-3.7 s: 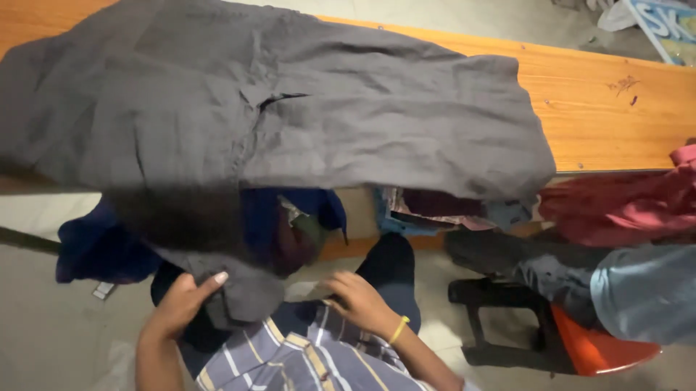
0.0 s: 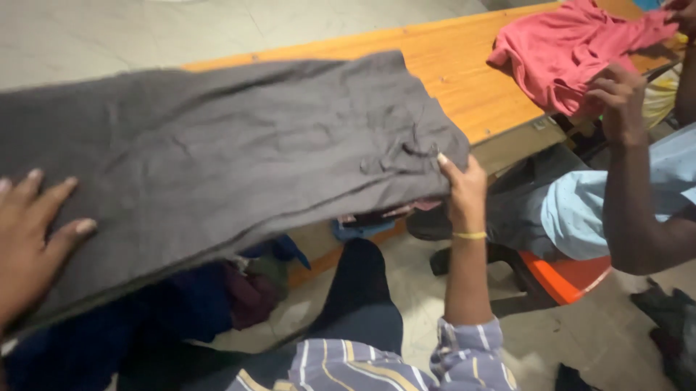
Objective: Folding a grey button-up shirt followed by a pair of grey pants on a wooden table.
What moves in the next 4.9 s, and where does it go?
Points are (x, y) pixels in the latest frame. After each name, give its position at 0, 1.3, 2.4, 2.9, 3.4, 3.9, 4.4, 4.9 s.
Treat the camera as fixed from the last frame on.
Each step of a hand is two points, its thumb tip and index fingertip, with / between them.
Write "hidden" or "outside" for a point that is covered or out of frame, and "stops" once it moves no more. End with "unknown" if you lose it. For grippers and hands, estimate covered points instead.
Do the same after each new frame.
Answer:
grey button-up shirt: (163, 168) (148, 148) (176, 140) (181, 143) (161, 145) (173, 156) (194, 154) (188, 179)
left hand: (89, 222)/(65, 186) (94, 197)/(52, 165) (79, 204)/(34, 173) (73, 208)/(34, 178) (74, 205)/(31, 180) (102, 189)/(57, 151) unknown
right hand: (444, 159)/(441, 154) (439, 92)/(452, 94) (422, 49)/(427, 58) (434, 137)/(428, 90) (453, 80)/(450, 75) (397, 122)/(395, 104) (440, 123)/(434, 112) (378, 36)/(387, 43)

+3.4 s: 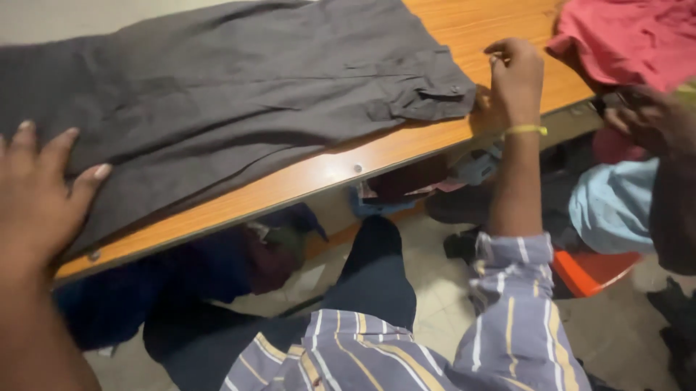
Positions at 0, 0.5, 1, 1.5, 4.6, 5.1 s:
grey button-up shirt: (185, 109) (196, 121) (217, 122) (210, 147) (217, 157) (220, 141)
left hand: (100, 165)/(60, 137) (126, 150)/(84, 109) unknown
right hand: (493, 55)/(490, 49) (427, 99)/(427, 79) (474, 101)/(469, 89) (413, 4)/(422, 13) (511, 89)/(502, 85) (429, 87)/(441, 70)

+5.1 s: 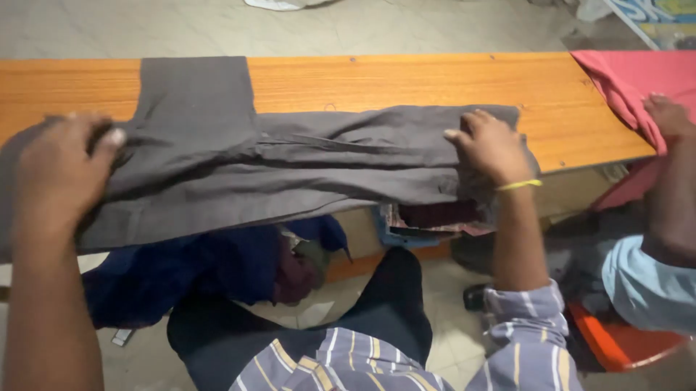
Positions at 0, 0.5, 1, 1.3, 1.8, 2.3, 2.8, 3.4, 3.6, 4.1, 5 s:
grey button-up shirt: (261, 168) (240, 155) (248, 153) (242, 152) (253, 159) (257, 155) (263, 143) (273, 155) (272, 148) (267, 136) (274, 123)
left hand: (105, 137)/(90, 129) (101, 148)/(89, 138) (106, 149)/(94, 136) (113, 147)/(99, 130) (125, 146)/(114, 121) (137, 136)/(126, 109) (138, 124)/(127, 97) (148, 132)/(139, 103) (147, 132)/(136, 105) (142, 127)/(126, 120) (148, 126)/(135, 95)
right hand: (454, 135)/(466, 120) (455, 104)/(452, 94) (494, 114)/(494, 114) (495, 133)/(484, 126) (332, 139)/(326, 103) (443, 120)/(445, 94) (344, 54)/(344, 47) (228, 50)/(217, 43) outside outside (4, 233)/(12, 228)

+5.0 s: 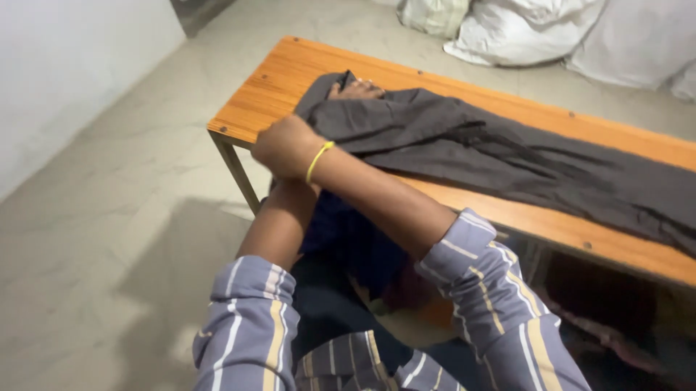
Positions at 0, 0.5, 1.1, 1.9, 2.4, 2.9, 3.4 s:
grey button-up shirt: (489, 147) (482, 158) (475, 153) (477, 163) (486, 158) (487, 156) (498, 157)
left hand: (380, 115)/(380, 89) (371, 108)/(378, 90) (371, 108)/(377, 92) (367, 109)/(372, 93) (367, 104)/(374, 90) (376, 103)/(380, 86) (382, 105)/(385, 88)
right hand: (275, 155)/(277, 153) (475, 389)/outside (448, 312)/(458, 290) unknown

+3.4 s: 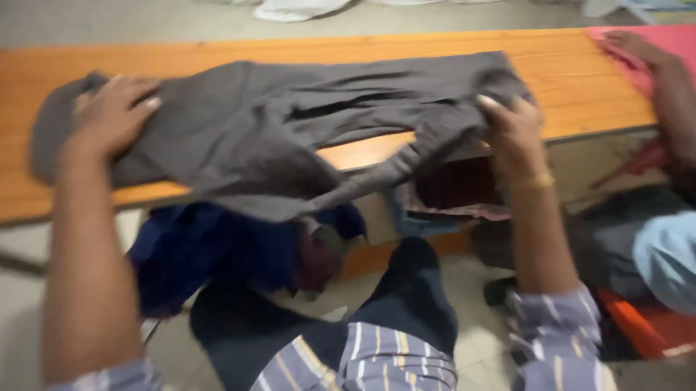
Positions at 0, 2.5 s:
left hand: (155, 104)/(153, 84) (111, 49)/(130, 47)
right hand: (480, 112)/(484, 101) outside

